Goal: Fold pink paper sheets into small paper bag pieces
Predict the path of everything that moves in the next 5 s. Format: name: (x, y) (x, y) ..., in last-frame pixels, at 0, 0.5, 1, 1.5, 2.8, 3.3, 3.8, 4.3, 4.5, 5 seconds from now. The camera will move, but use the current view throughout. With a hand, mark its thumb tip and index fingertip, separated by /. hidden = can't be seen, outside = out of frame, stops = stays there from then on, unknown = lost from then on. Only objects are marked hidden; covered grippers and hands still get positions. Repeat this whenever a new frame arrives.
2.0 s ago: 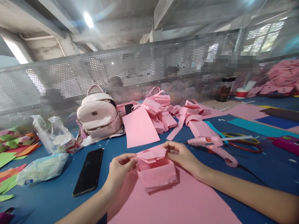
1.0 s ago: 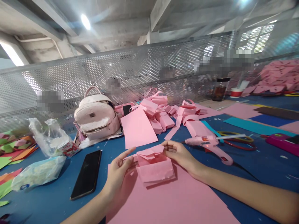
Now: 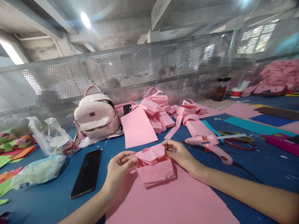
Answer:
folded pink paper bag piece: (155, 166) (150, 169) (150, 169) (150, 169) (148, 171) (147, 172) (146, 172) (148, 172) (150, 171) (150, 174)
left hand: (138, 157)/(135, 153) (139, 159)/(134, 158) (137, 157)/(133, 157) (137, 157)/(133, 158) (135, 157)/(132, 156) (135, 157)/(132, 156) (135, 157)/(131, 155) (134, 157)/(132, 156) (136, 159)/(134, 157) (138, 156)/(136, 160)
right hand: (160, 152)/(161, 148) (159, 157)/(159, 152) (159, 151)/(160, 149) (158, 152)/(161, 150) (158, 150)/(160, 154) (157, 155)/(157, 154) (158, 152)/(162, 160) (156, 157)/(160, 160) stops

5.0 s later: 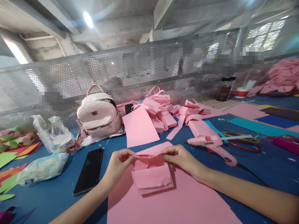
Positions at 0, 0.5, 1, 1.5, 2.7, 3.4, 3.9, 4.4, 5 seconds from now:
folded pink paper bag piece: (152, 174) (151, 174) (151, 174) (152, 174) (153, 174) (152, 176) (153, 179) (154, 185) (156, 184)
left hand: (140, 156)/(138, 159) (139, 155)/(137, 160) (139, 155)/(137, 160) (136, 158)/(139, 160) (136, 162)/(137, 160) (137, 161)/(138, 157) (137, 164)/(138, 160) (144, 166)/(141, 158) (147, 167)/(142, 160)
right hand: (159, 157)/(161, 160) (159, 158)/(161, 160) (159, 159)/(159, 157) (160, 159)/(162, 156) (160, 156)/(159, 156) (159, 159)/(157, 158) (159, 160)/(159, 162) (156, 169)/(153, 163) (159, 153)/(174, 161)

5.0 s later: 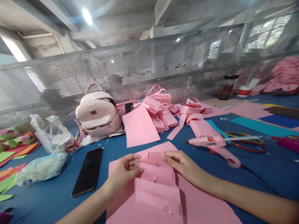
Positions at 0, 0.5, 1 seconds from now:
folded pink paper bag piece: (156, 187) (134, 195) (142, 193)
left hand: (147, 169)/(142, 161) (137, 176)/(150, 156) (143, 169)/(157, 151)
right hand: (160, 154)/(176, 163) (158, 162)/(152, 166) (161, 167)/(150, 167)

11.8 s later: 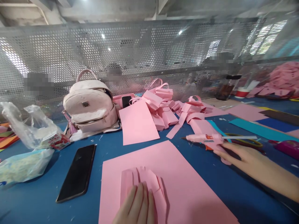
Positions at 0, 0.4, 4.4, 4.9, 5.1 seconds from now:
folded pink paper bag piece: (143, 192) (143, 193) (142, 183) (142, 199) (141, 201)
left hand: (149, 211)/(151, 194) (158, 221)/(152, 195) unknown
right hand: (212, 145)/(211, 150) (222, 169)/(207, 162) (154, 161)/(145, 169) (157, 147)/(154, 154) (158, 148)/(155, 154)

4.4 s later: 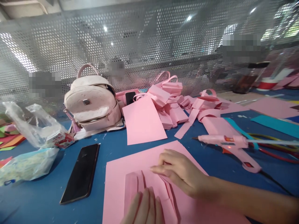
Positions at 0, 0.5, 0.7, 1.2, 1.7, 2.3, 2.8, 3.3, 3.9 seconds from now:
folded pink paper bag piece: (149, 194) (149, 211) (148, 213) outside (149, 167) (142, 168) (144, 174) (145, 174) (143, 182)
right hand: (162, 169)/(152, 176) (166, 151)/(162, 159) (167, 152)/(163, 159) (169, 154)/(165, 161) (174, 143)/(163, 145) (167, 148)/(158, 150) (162, 160)/(159, 159) (162, 157)/(162, 158) (172, 172)/(162, 165)

